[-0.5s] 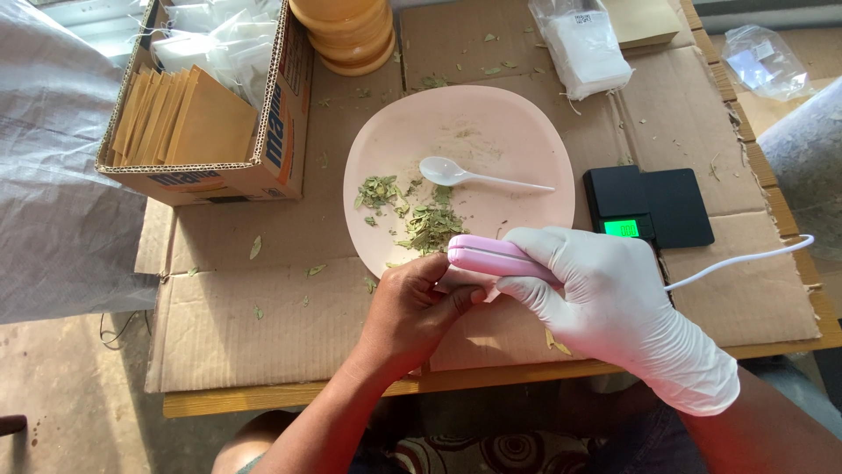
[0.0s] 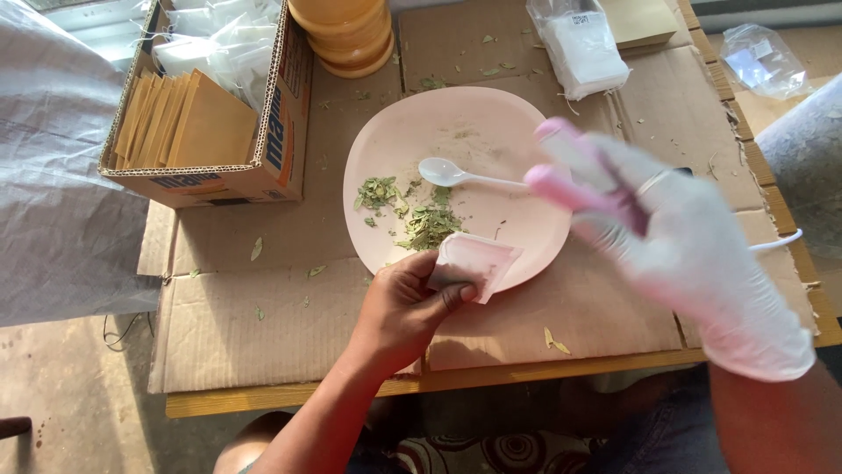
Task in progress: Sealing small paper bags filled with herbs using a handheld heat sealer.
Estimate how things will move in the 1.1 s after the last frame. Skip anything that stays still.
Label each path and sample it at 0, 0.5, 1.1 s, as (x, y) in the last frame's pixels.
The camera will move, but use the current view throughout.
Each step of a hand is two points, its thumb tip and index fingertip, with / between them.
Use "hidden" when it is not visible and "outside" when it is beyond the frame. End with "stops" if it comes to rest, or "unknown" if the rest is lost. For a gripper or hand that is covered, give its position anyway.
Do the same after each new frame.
pink handheld heat sealer: (589, 182) (697, 121) (682, 130)
small white herb-filled bag: (471, 266) (425, 266) (383, 277)
left hand: (476, 290)/(472, 281) (432, 289)/(426, 270) (384, 304)/(359, 257)
right hand: (548, 205)/(541, 140) (683, 134)/(717, 143) (674, 105)/(725, 90)

